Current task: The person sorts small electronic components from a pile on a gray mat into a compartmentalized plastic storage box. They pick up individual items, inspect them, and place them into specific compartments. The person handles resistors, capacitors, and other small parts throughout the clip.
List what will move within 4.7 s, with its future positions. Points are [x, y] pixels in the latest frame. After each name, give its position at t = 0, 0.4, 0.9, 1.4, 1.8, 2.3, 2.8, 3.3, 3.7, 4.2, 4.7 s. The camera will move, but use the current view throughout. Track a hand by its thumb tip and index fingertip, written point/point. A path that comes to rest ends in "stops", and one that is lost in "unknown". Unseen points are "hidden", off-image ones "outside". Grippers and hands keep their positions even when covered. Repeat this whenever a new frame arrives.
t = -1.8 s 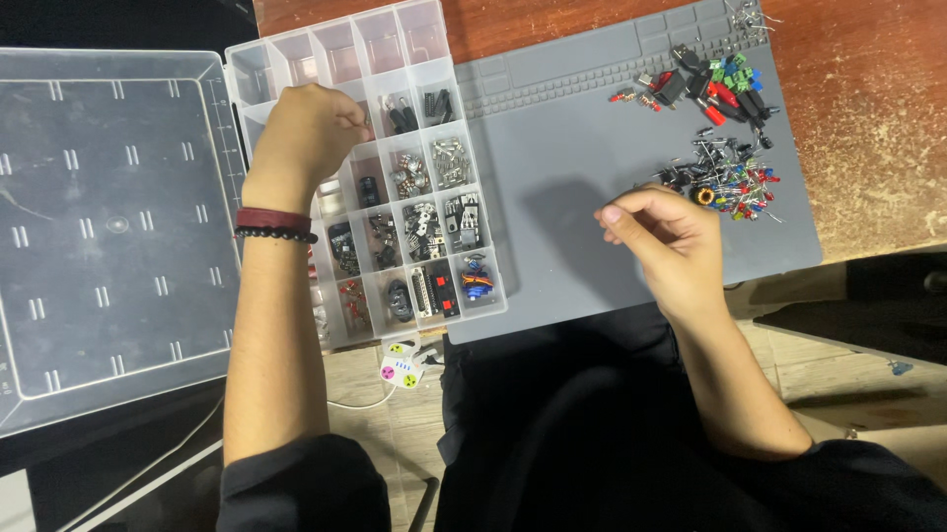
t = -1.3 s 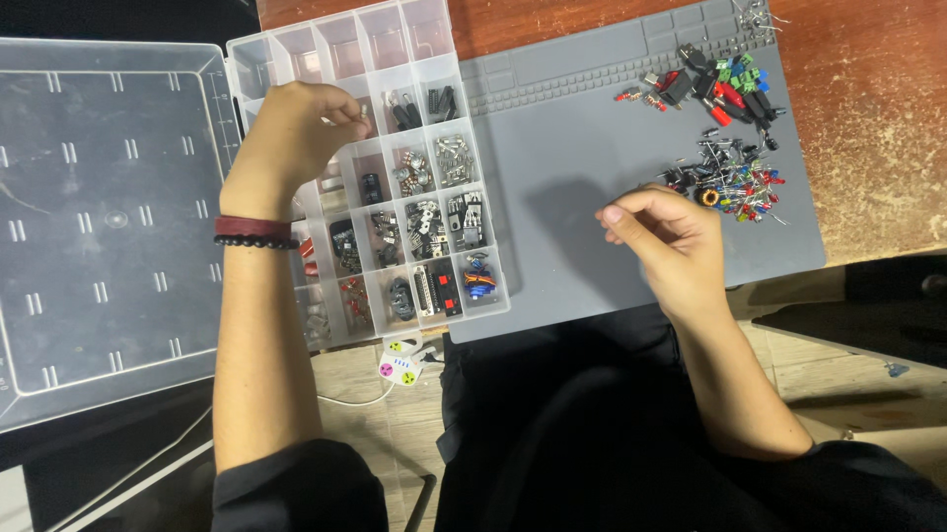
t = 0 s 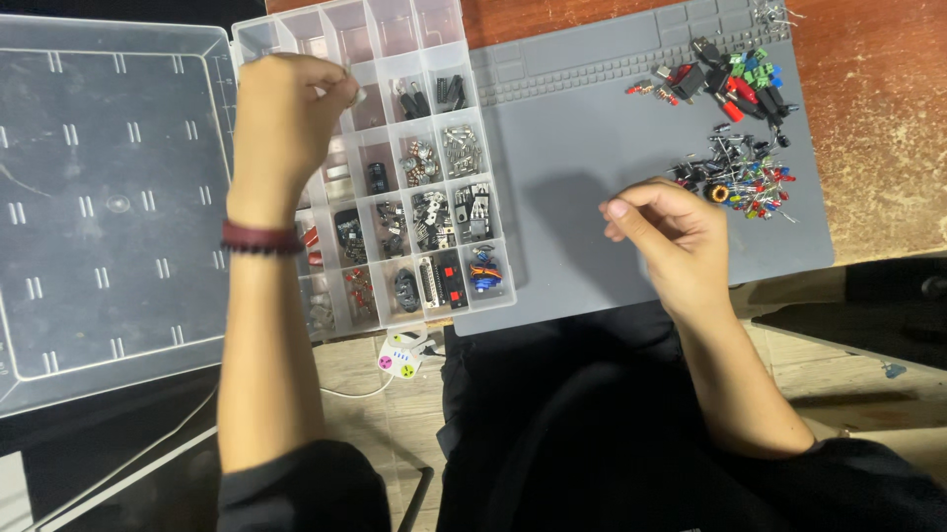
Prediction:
small dark component with wire leads: [360, 96] [554, 178] hidden hidden hidden hidden hidden hidden [625, 215] stops
tiny red component: hidden hidden [592, 202] [581, 212] [581, 210] [570, 218] [573, 219] [567, 231] hidden hidden hidden
left hand: [354, 88]/[338, 120] [553, 195]/[560, 191] [569, 205]/[555, 195] [576, 219]/[587, 206] [585, 218]/[589, 174] [564, 226]/[567, 201] [564, 227]/[569, 198] [557, 235]/[562, 218] [561, 238]/[564, 218] [550, 243]/[555, 229] [536, 261]/[537, 248]
right hand: [614, 205]/[611, 208] [570, 209]/[567, 190] [601, 197]/[605, 176] [586, 207]/[587, 187] [581, 203]/[582, 183] [568, 231]/[567, 201] [579, 217]/[569, 206] [575, 221]/[554, 227] [566, 226]/[547, 227] [553, 235]/[541, 227] [541, 249]/[527, 247]

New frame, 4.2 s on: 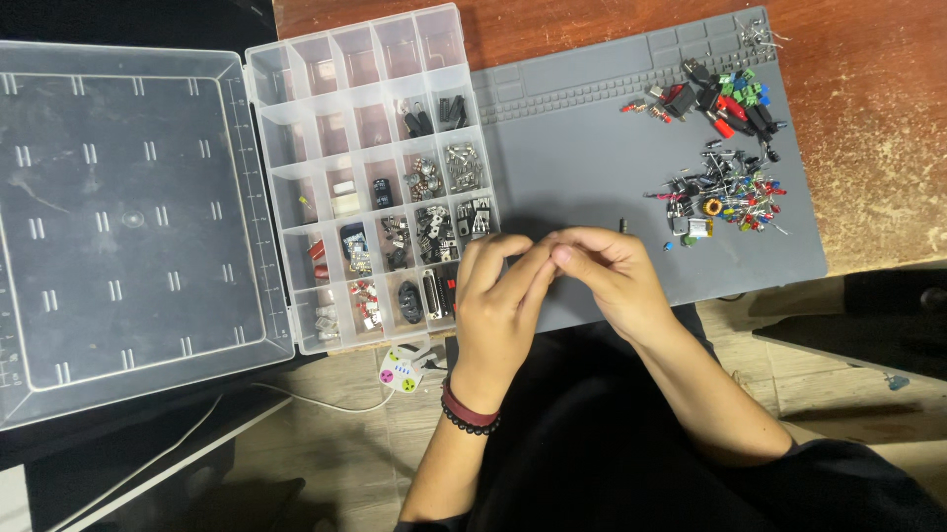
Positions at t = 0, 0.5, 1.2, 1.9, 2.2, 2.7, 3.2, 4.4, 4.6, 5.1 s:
small dark component with wire leads: [623, 225] [623, 225] [623, 225] [631, 229] [587, 250] [571, 278] [554, 279] [549, 284] [556, 262] [581, 253]
left hand: [549, 253]/[554, 240] [536, 271]/[537, 258] [348, 334]/[329, 299] [477, 292]/[467, 253] [559, 282]/[563, 250] [552, 279]/[567, 271] [539, 282]/[550, 276] [545, 284]/[543, 282] [547, 259]/[548, 259] [567, 251]/[573, 246]
right hand: [553, 247]/[541, 239] [540, 260]/[527, 259] [636, 220]/[634, 210] [623, 237]/[635, 236] [578, 263]/[599, 253] [563, 284]/[574, 277] [565, 276]/[562, 276] [555, 278]/[553, 275] [561, 262]/[560, 259] [580, 246]/[581, 239]

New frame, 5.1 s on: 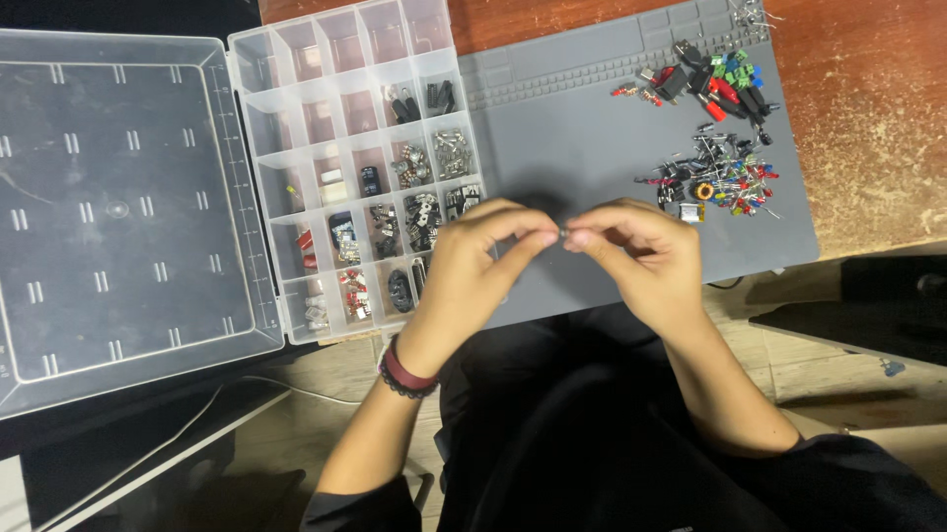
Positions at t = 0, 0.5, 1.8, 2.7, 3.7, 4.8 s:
component with twisted red and black wires: [660, 180] [660, 180] [660, 180] [664, 165] [549, 219] [541, 234]
left hand: [553, 235]/[559, 230] [346, 109]/[357, 110] [383, 116]/[392, 109] [590, 230]/[593, 229] [539, 227]/[543, 202] [525, 244]/[525, 234]
right hand: [567, 231]/[568, 223] [590, 220]/[588, 221] [721, 206]/[728, 176] [655, 166]/[659, 158] [561, 221]/[560, 201] [569, 223]/[559, 234]

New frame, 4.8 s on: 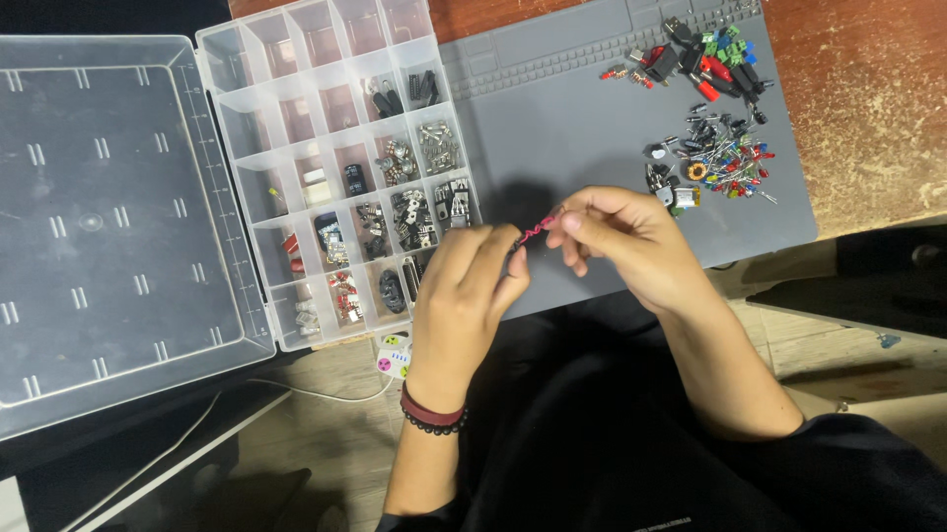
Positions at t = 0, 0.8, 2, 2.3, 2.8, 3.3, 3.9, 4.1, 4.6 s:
component with twisted red and black wires: [536, 231] [545, 241] [542, 223] [538, 225] [543, 228] [551, 214] [565, 230] stops
left hand: [519, 242]/[519, 231] [532, 247]/[535, 241] [528, 232]/[530, 218] [520, 233]/[522, 222] [535, 235]/[536, 218] [530, 227]/[537, 216] [541, 232]/[549, 220] [544, 232]/[548, 227] [543, 229]/[543, 228]
right hand: [564, 217]/[554, 228] [558, 238]/[553, 228] [553, 221]/[542, 212] [535, 240]/[535, 211] [551, 223]/[546, 219] [558, 217]/[560, 224] [551, 235]/[555, 219] [557, 224]/[563, 218] [590, 206]/[582, 211]

